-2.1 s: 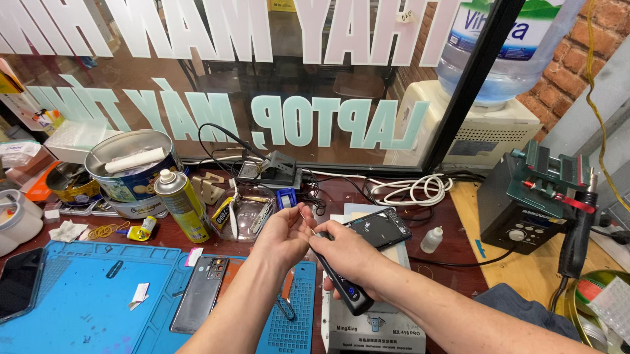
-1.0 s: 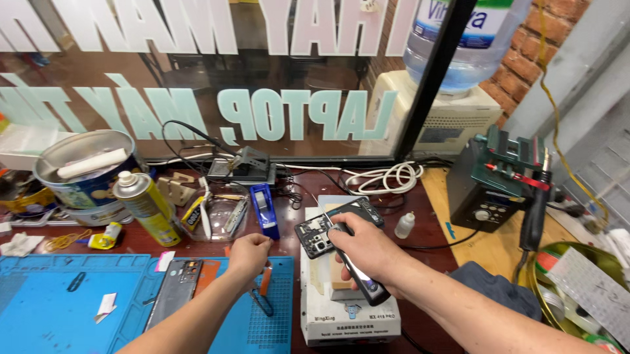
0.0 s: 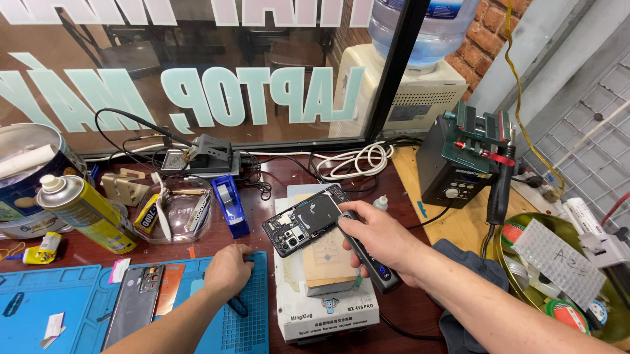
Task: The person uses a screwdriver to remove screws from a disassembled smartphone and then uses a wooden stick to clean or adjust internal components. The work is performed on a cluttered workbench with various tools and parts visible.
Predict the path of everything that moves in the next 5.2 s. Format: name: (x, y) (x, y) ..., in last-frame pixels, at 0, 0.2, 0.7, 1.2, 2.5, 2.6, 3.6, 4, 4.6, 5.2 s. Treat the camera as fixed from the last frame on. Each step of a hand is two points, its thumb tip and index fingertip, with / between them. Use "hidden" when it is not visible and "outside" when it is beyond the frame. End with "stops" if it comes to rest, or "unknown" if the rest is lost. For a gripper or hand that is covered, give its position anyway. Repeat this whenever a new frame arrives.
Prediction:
black electric screwdriver-style tool: (370, 254) (373, 252) (384, 251) (350, 267) (354, 269) (352, 270) (347, 276) (346, 276) (342, 279) (359, 267)
left hand: (250, 265)/(250, 251) (248, 259)/(249, 254) (271, 214)/(280, 229) (285, 223)/(286, 216) stops
right hand: (339, 219)/(337, 212) (342, 218)/(340, 211) (354, 217)/(344, 207) (316, 242)/(300, 221) (320, 243)/(300, 224) (312, 244)/(295, 226) (313, 250)/(291, 227) (307, 249)/(287, 227) (307, 253)/(283, 231) (318, 239)/(303, 222)

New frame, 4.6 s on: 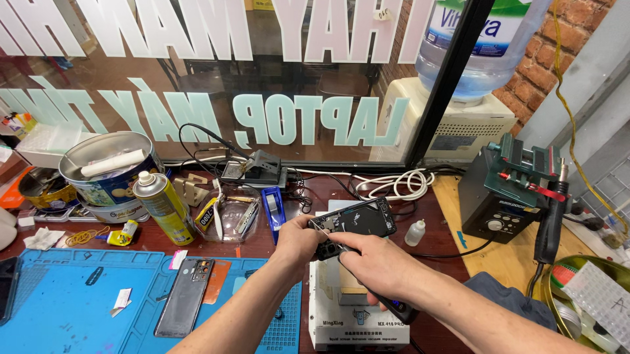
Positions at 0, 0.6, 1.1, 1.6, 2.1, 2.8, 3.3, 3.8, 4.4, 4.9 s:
black electric screwdriver-style tool: (379, 287) (396, 278) (401, 282) (400, 280) (393, 279) (395, 276) (398, 271) (412, 261) (430, 277) (440, 291)
left hand: (327, 232)/(327, 224) (328, 232)/(327, 225) (327, 232)/(327, 226) (328, 232)/(328, 226) (329, 231)/(329, 224) (328, 230)/(327, 223) (324, 232)/(325, 227) (324, 233)/(322, 234) (353, 227)/(335, 207) (380, 239)/(355, 217)
right hand: (349, 257)/(327, 236) (359, 246)/(345, 230) (364, 247)/(350, 228) (364, 248)/(349, 230) (358, 247)/(343, 228) (362, 247)/(351, 226) (371, 243)/(354, 225) (385, 234)/(373, 220) (406, 244)/(397, 224) (413, 256)/(403, 237)

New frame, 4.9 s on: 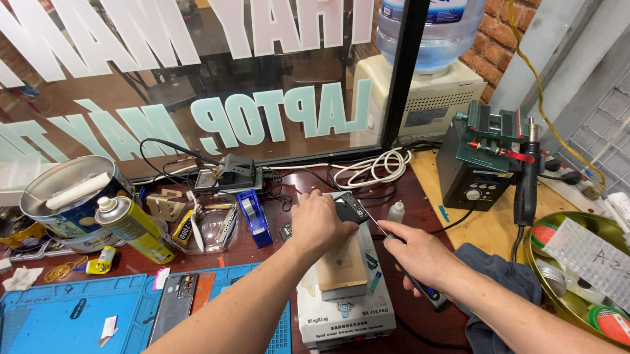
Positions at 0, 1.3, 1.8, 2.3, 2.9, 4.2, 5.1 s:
black electric screwdriver-style tool: (417, 274) (411, 270) (416, 269) (421, 273) (429, 273) (413, 276) (389, 265)
right hand: (387, 243)/(378, 224) (383, 242)/(376, 219) (391, 247)/(380, 219) (394, 250)/(383, 222) (404, 251)/(387, 221) (390, 250)/(379, 225) (370, 237)/(363, 215)

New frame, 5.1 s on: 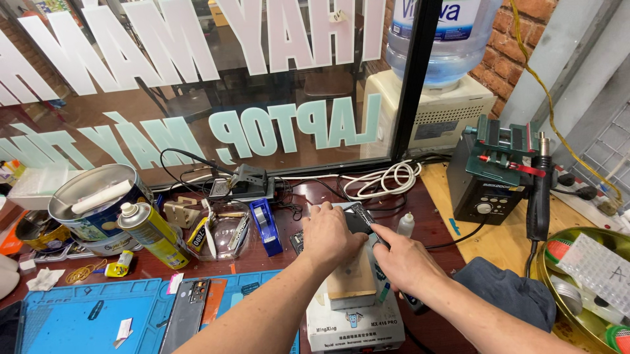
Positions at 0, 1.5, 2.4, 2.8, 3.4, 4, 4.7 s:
black electric screwdriver-style tool: (400, 275) (407, 258) (413, 268) (419, 274) (414, 262) (438, 270) (421, 275)
left hand: (366, 240)/(339, 220) (365, 242)/(350, 206) stops
right hand: (381, 246)/(373, 225) (386, 235)/(373, 215) (389, 241)/(376, 221) (396, 248)/(384, 226) (390, 237)/(375, 219) (409, 246)/(393, 230) (396, 248)/(387, 229)

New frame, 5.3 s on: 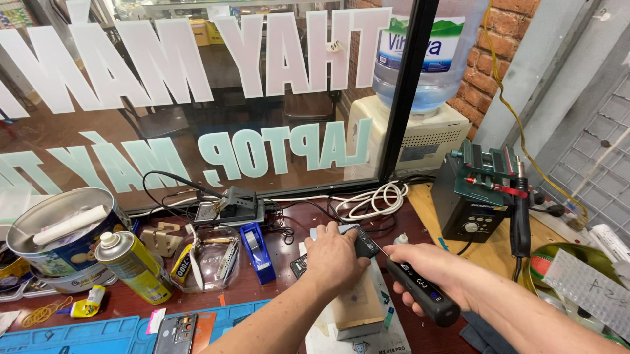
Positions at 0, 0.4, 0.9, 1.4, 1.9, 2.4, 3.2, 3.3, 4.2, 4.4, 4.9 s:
black electric screwdriver-style tool: (417, 287) (418, 298) (427, 298) (431, 300) (430, 298) (421, 287) (445, 304) (435, 300) (393, 294) (398, 296) (409, 300)
right hand: (394, 255)/(385, 250) (391, 263)/(381, 261) (402, 266)/(392, 261) (404, 266)/(392, 252) (402, 266)/(391, 253) (394, 260)/(381, 241) (411, 273)/(400, 254) (405, 270)/(394, 250) (381, 259)/(374, 251) (387, 257)/(381, 252) (393, 258)/(381, 256)

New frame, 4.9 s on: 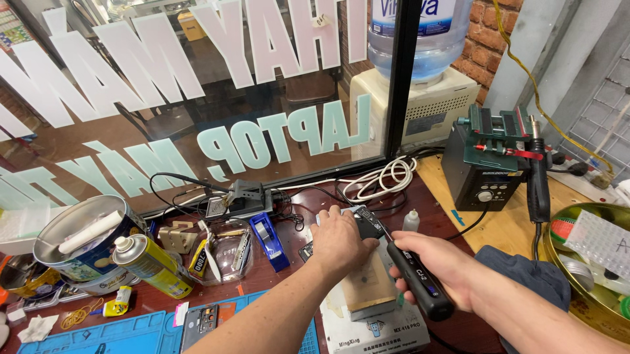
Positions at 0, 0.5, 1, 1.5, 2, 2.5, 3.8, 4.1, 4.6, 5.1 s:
black electric screwdriver-style tool: (416, 278) (421, 279) (433, 291) (448, 296) (431, 294) (348, 302) (346, 288) (344, 280) (349, 270) (433, 254)
left hand: (377, 246)/(347, 224) (377, 245)/(348, 224) (376, 246)/(345, 224) (373, 246)/(343, 223) (322, 269)/(333, 263) (270, 286)/(273, 285) (286, 267)/(296, 261) (283, 258)/(290, 260) (277, 238)/(286, 235) (272, 270)/(267, 285)
right hand: (397, 237)/(387, 237) (399, 241)/(387, 239) (410, 251)/(400, 246) (420, 253)/(411, 247) (389, 293)/(364, 265) (309, 311)/(302, 290) (323, 302)/(307, 266) (321, 294)/(309, 262) (317, 288)/(304, 251) (401, 238)/(416, 223)

